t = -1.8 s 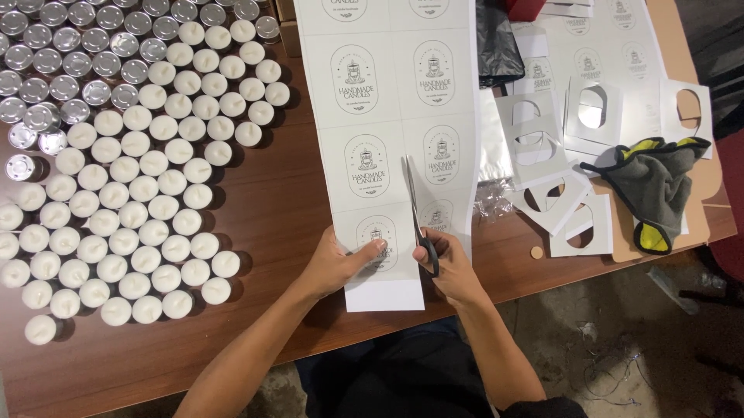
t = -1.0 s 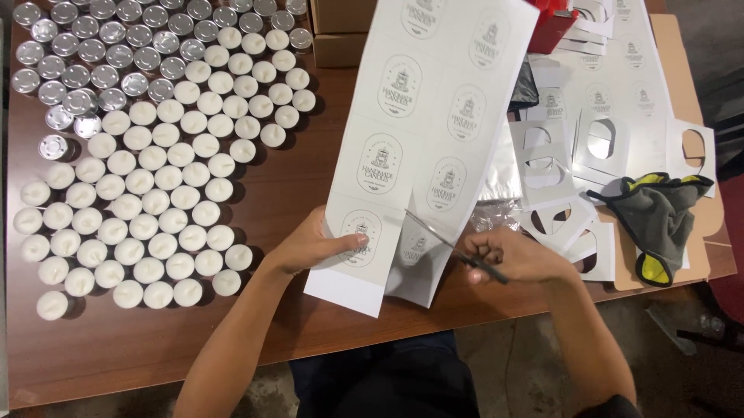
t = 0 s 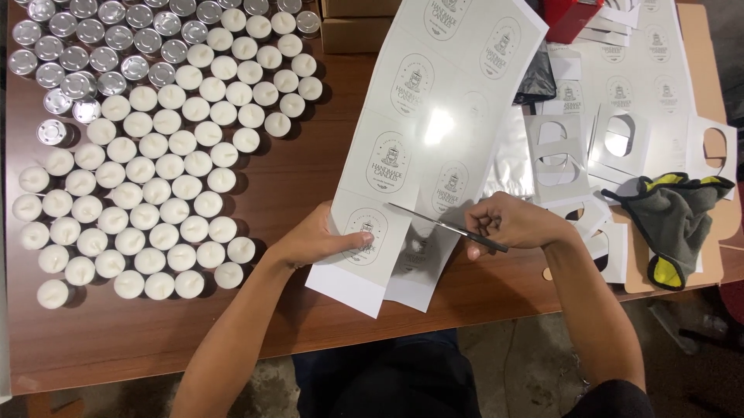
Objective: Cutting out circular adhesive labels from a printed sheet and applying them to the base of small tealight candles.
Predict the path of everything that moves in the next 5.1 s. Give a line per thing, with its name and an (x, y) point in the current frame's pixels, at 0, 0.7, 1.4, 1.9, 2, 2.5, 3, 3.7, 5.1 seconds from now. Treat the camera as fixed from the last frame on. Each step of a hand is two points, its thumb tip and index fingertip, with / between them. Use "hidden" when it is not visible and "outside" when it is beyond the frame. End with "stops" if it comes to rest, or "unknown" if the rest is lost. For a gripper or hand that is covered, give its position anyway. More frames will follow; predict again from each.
black-handled scissors: (458, 230) (456, 228) (447, 230) (444, 226) (445, 227) (433, 225) (425, 221) (415, 195) (414, 183)
large printed label sheet: (430, 137) (427, 138) (432, 142) (427, 145) (429, 146) (433, 144) (435, 141) (445, 128) (454, 131)
left hand: (376, 241)/(375, 224) (379, 240)/(374, 221) (383, 246)/(383, 213) (380, 245)/(379, 212) (381, 246)/(380, 213) (385, 249)/(383, 216) (384, 249)/(382, 208) (353, 207)/(346, 217) (356, 203)/(352, 211)
right hand: (462, 258)/(478, 247) (461, 257)/(479, 242) (452, 257)/(463, 243) (448, 253)/(463, 240) (447, 254)/(463, 239) (439, 254)/(453, 240) (432, 251)/(445, 236) (418, 221)/(429, 210) (410, 211)/(425, 207)

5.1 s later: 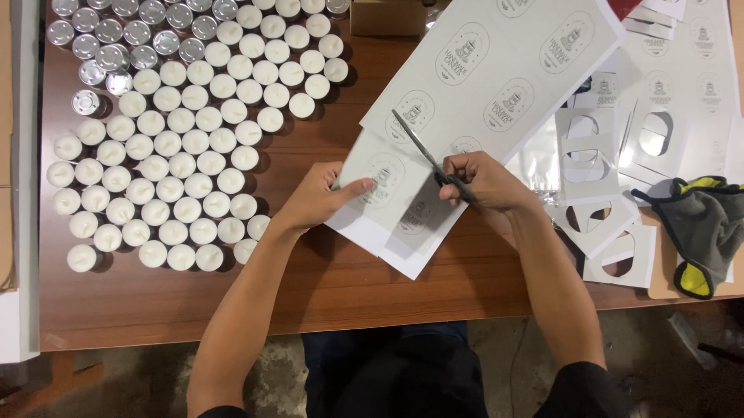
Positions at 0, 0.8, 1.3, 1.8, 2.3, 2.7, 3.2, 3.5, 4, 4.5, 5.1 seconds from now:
black-handled scissors: (437, 167) (493, 252) (512, 260) (512, 260) (512, 260) (512, 260) (512, 260) (512, 260) (513, 269) (520, 269) (410, 228)
large printed label sheet: (482, 99) (482, 99) (482, 99) (510, 118) (731, 29) outside (654, 140) (654, 149) stops
single printed label piece: (374, 186) (364, 165) (366, 169) (363, 166) (361, 162) (358, 160) (357, 162) (356, 159) (349, 155) (345, 146) (335, 136)
left hand: (378, 183)/(374, 192) (357, 158)/(365, 148) (366, 157)/(367, 166) (367, 157)/(362, 168) (359, 155)/(361, 155) (351, 153)/(356, 140) (350, 154)/(359, 147) (349, 153)/(356, 143) (337, 148)/(345, 136) (328, 148)/(337, 129) (335, 143)/(324, 138)
right hand: (432, 196)/(446, 193) (506, 272)/(518, 268) (510, 219)/(523, 208) (573, 132)/(574, 137) outside outside outside (662, 134)/(666, 141) (525, 282)/(528, 267) (528, 291)/(532, 285) (398, 250)/(407, 237)

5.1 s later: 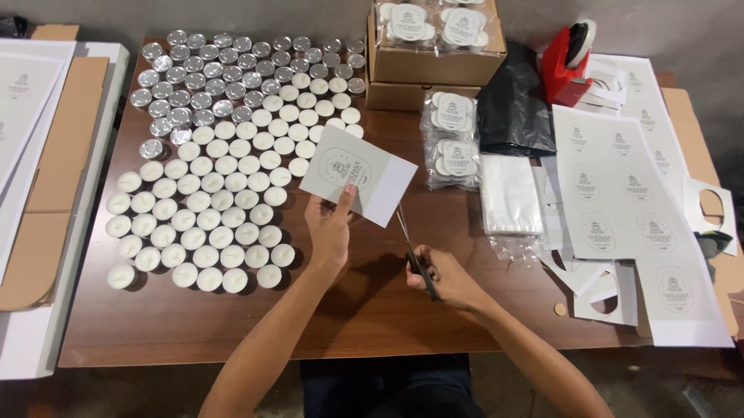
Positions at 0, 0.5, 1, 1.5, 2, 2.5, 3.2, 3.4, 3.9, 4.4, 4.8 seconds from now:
black-handled scissors: (415, 258) (402, 261) (397, 250) (400, 245) (403, 245) (407, 242) (409, 241) (410, 242) (411, 241) (412, 240) (404, 245)
single printed label piece: (357, 175) (353, 178) (368, 187) (377, 190) (380, 195) (384, 197) (390, 201) (391, 202) (393, 202) (395, 203) (385, 206)
left hand: (358, 180)/(348, 178) (362, 189)/(346, 179) (377, 204)/(361, 190) (386, 209)/(374, 197) (391, 214)/(383, 207) (394, 214)/(387, 211) (398, 218)/(392, 216) (399, 220)/(391, 216) (400, 219)/(393, 213) (401, 222)/(394, 214) (383, 217)/(375, 203)
right hand: (404, 280)/(412, 271) (392, 282)/(402, 274) (384, 268)/(396, 271) (386, 264)/(398, 270) (386, 267)/(396, 273) (386, 263)/(394, 269) (390, 262)/(400, 270) stops

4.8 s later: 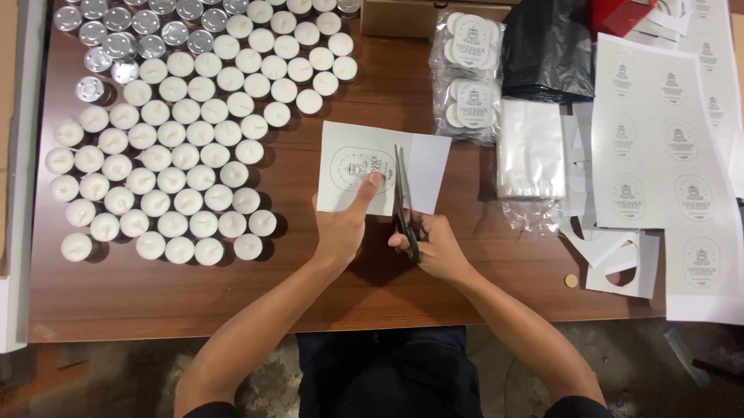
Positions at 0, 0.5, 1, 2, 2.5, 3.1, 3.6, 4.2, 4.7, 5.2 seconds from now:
black-handled scissors: (403, 214) (408, 217) (411, 218) (418, 217) (408, 217) (409, 222) (415, 216) stops
single printed label piece: (381, 168) (384, 172) (388, 172) (388, 173) (374, 167) (360, 157) (382, 173) stops
left hand: (378, 182)/(369, 163) (390, 183)/(379, 193) (393, 185)/(383, 189) (397, 185)/(385, 190) (372, 180)/(367, 161) (367, 168)/(350, 144) (401, 182)/(390, 180) (396, 185)/(386, 185) (401, 194)/(394, 188) (392, 187)/(388, 173)
right hand: (386, 238)/(398, 243) (388, 243)/(402, 244) (389, 244)/(406, 246) (394, 246)/(411, 247) (386, 242)/(406, 251) (401, 248)/(412, 254) (394, 243)/(411, 245) (399, 246)/(414, 244) (401, 251)/(416, 248) (404, 250)/(419, 248)

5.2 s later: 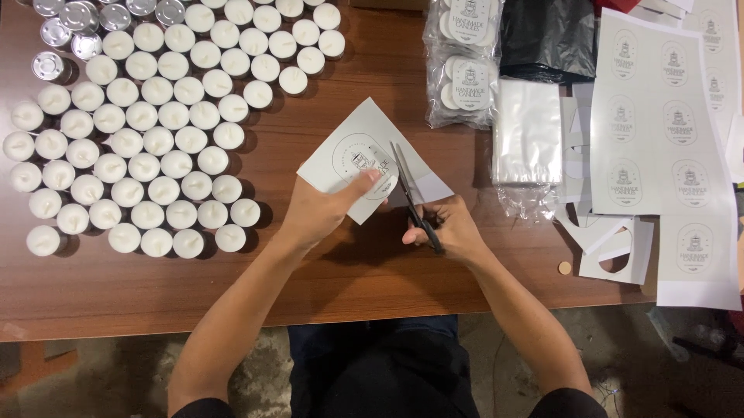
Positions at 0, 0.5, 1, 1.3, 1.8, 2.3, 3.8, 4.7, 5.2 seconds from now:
left hand: (384, 176)/(380, 160) (388, 168)/(374, 158) (384, 170)/(376, 166) (386, 170)/(376, 165) (389, 179)/(378, 174) (391, 180)/(380, 174) (392, 170)/(382, 167) (376, 151)/(366, 169) (382, 157)/(372, 172)

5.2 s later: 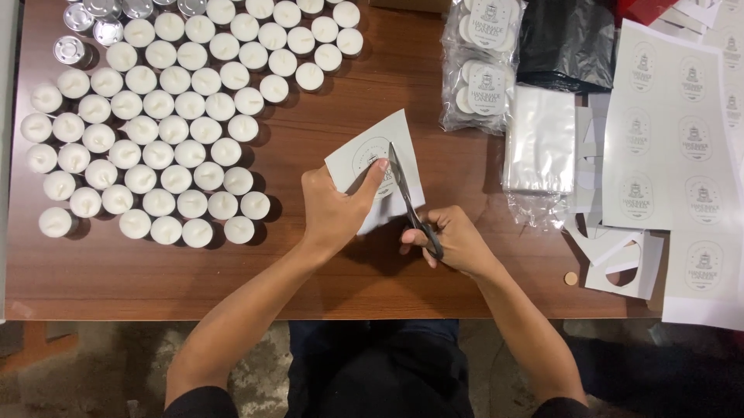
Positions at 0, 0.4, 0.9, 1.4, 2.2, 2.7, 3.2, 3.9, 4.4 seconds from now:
single printed label piece: (377, 167) (384, 164) (385, 169) (384, 171) (385, 171) (386, 173) (388, 175) (389, 180) (388, 182)
left hand: (397, 156)/(386, 171) (404, 165)/(393, 177) (405, 172)/(400, 175) (401, 177)/(399, 172) (406, 177)/(400, 175) (409, 180)/(402, 175) (409, 184)/(405, 176) (403, 191)/(401, 181) (399, 193)/(396, 187)

